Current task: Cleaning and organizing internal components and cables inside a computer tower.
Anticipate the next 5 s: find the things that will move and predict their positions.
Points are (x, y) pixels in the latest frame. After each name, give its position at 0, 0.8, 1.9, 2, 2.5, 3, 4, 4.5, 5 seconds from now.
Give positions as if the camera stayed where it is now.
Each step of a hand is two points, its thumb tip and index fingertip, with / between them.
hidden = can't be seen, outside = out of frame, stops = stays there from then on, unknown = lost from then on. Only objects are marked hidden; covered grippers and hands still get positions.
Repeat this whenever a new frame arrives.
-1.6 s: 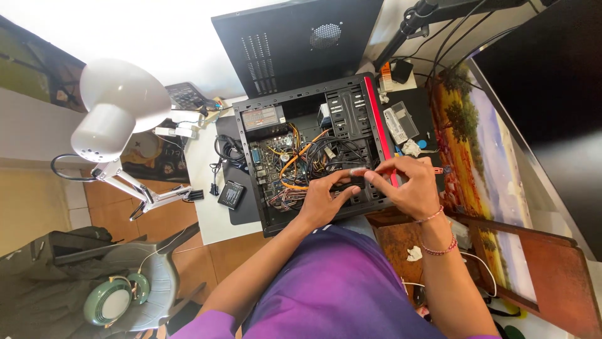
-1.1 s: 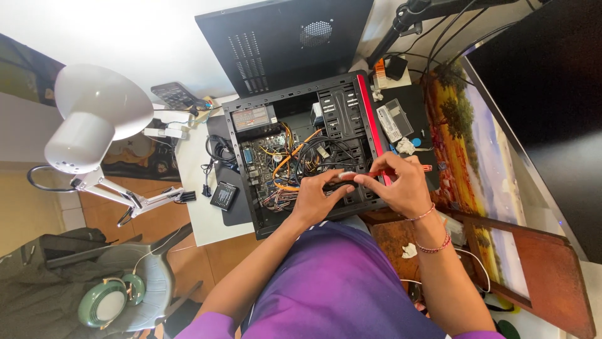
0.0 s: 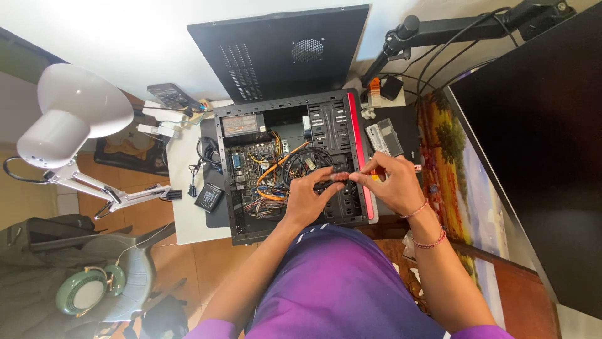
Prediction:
red toothbrush: (371, 173) (372, 168) (373, 170) (374, 171) (368, 171) (367, 170) (371, 169) (357, 173) (358, 173)
black cable with flat connector: (337, 179) (336, 181) (340, 179) (339, 180) (336, 169) (335, 165) (335, 161) (332, 157) (334, 153)
left hand: (341, 186)/(330, 167) (340, 190)/(335, 173) (340, 189)/(332, 172) (339, 190)/(333, 173) (338, 184)/(329, 165) (336, 181)/(325, 163) (336, 179)/(327, 160) (327, 176)/(327, 155) (328, 173)/(327, 151)
right hand: (354, 174)/(368, 172) (353, 170)/(372, 170) (356, 172)/(371, 172) (356, 172)/(372, 172) (351, 176)/(365, 171) (350, 174)/(365, 170) (353, 171)/(366, 169) (351, 173)/(354, 169) (352, 174)/(351, 166)

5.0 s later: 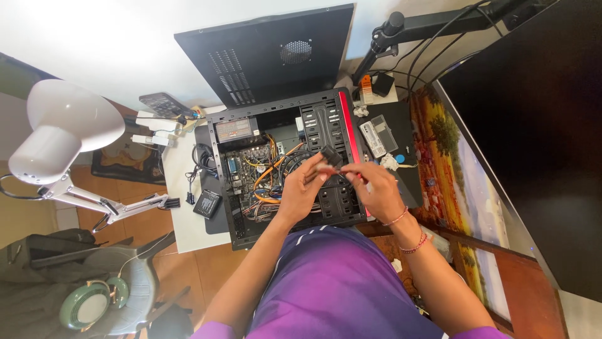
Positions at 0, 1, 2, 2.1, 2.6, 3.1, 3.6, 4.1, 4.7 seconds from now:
red toothbrush: (354, 174) (353, 175) (356, 168) (359, 164) (357, 164) (355, 163) (353, 163) (357, 163) (360, 163)
black cable with flat connector: (329, 155) (325, 158) (326, 168) (325, 166) (326, 167) (327, 165) (329, 166) (327, 168) (329, 171)
left hand: (324, 175)/(322, 154) (321, 177)/(318, 158) (330, 179)/(320, 162) (329, 178)/(322, 162) (329, 179)/(323, 163) (329, 178)/(325, 166) (328, 176)/(328, 166) (328, 177)/(324, 164) (330, 180)/(323, 168)
right hand: (348, 176)/(346, 167) (351, 172)/(345, 163) (347, 164)/(348, 161) (347, 162)/(348, 160) (345, 158)/(344, 162) (344, 157)/(342, 162) (342, 158)/(341, 159) (346, 161)/(347, 156) (347, 165)/(349, 161)

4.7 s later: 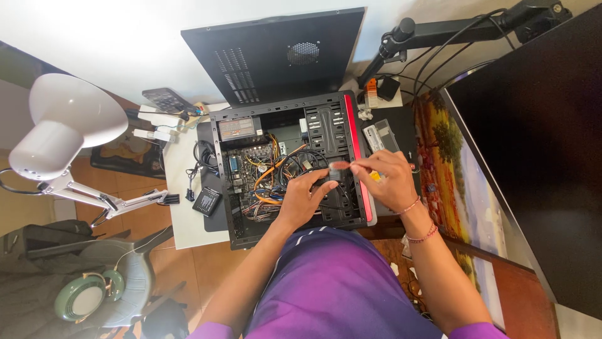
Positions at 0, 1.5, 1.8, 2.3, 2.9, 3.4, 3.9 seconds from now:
black cable with flat connector: (335, 174) (331, 162) (337, 163) (341, 164) (331, 151) (328, 148) (327, 148)
left hand: (335, 184)/(329, 171) (330, 175)/(333, 165) (333, 181)/(329, 162) (332, 183)/(332, 159) (331, 175)/(325, 152) stops

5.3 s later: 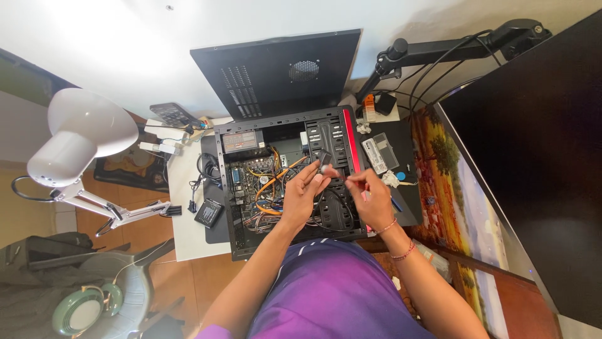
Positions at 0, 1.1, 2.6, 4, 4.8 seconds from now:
left hand: (319, 174)/(320, 160) (324, 181)/(321, 162) (321, 180)/(302, 152) (323, 183)/(319, 165) (327, 186)/(319, 165)
right hand: (348, 183)/(353, 180) (348, 190)/(342, 179) (351, 191)/(345, 178) (361, 178)/(357, 167) (354, 180)/(350, 171)

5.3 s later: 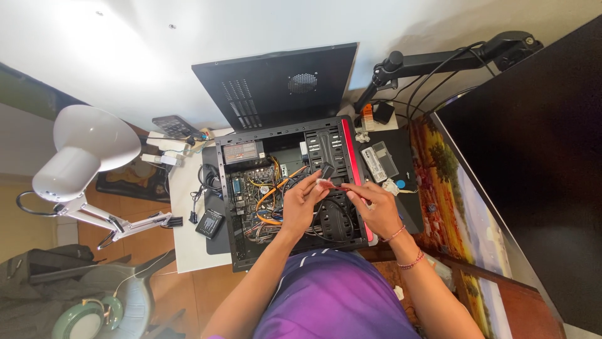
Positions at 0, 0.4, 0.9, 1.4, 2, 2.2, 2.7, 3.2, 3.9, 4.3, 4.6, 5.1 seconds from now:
red toothbrush: (352, 191) (352, 182) (351, 183) (353, 186) (346, 189) (348, 187) (354, 189) (351, 191) (351, 191) (355, 174) stops
black cable with flat connector: (325, 172) (318, 174) (318, 175) (324, 167) (324, 169) (324, 168) (327, 171) (325, 172) (324, 173) (330, 177) (334, 179) (338, 173)
left hand: (320, 185)/(321, 171) (314, 182)/(316, 168) (316, 183)/(317, 167) (320, 183)/(319, 165) (316, 182)/(316, 164) (316, 182)/(315, 163) (320, 184)/(321, 164) (318, 185)/(318, 167) (316, 185)/(316, 168) (319, 188)/(322, 171) (322, 190)/(329, 176) (329, 184)/(333, 166)
right hand: (351, 193)/(346, 182) (349, 187)/(344, 177) (349, 187)/(345, 178) (352, 189)/(348, 178) (344, 188)/(339, 179) (347, 188)/(343, 178) (353, 190)/(349, 180) (349, 193)/(346, 183) (347, 193)/(343, 183) (352, 176)/(349, 165) (343, 181)/(339, 172) (346, 178)/(347, 176)

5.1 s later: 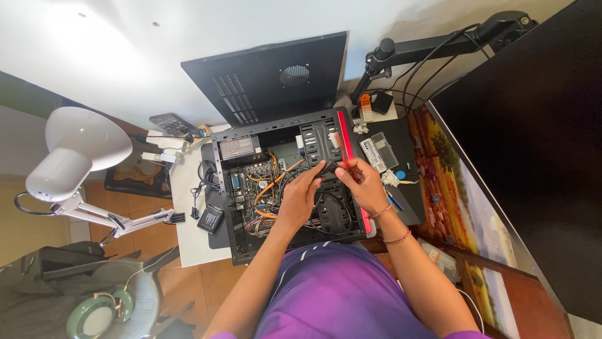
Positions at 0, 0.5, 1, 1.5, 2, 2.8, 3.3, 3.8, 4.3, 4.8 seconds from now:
red toothbrush: (345, 164) (359, 168) (361, 173) (360, 174) (354, 173) (351, 169) (350, 176) stops
black cable with flat connector: (329, 168) (327, 168) (330, 166) (338, 158) (334, 155) (320, 163) stops
left hand: (320, 180)/(323, 161) (322, 173)/(324, 161) (327, 171)/(327, 159) (328, 169)/(331, 159) (326, 169)/(327, 157) (317, 172)/(315, 158) stops
right hand: (338, 172)/(340, 170) (359, 175)/(359, 170) (362, 175)/(361, 169) (359, 175)/(358, 171) (351, 175)/(351, 170) (349, 171)/(349, 165) (347, 175)/(347, 169) (351, 176)/(349, 167) stops

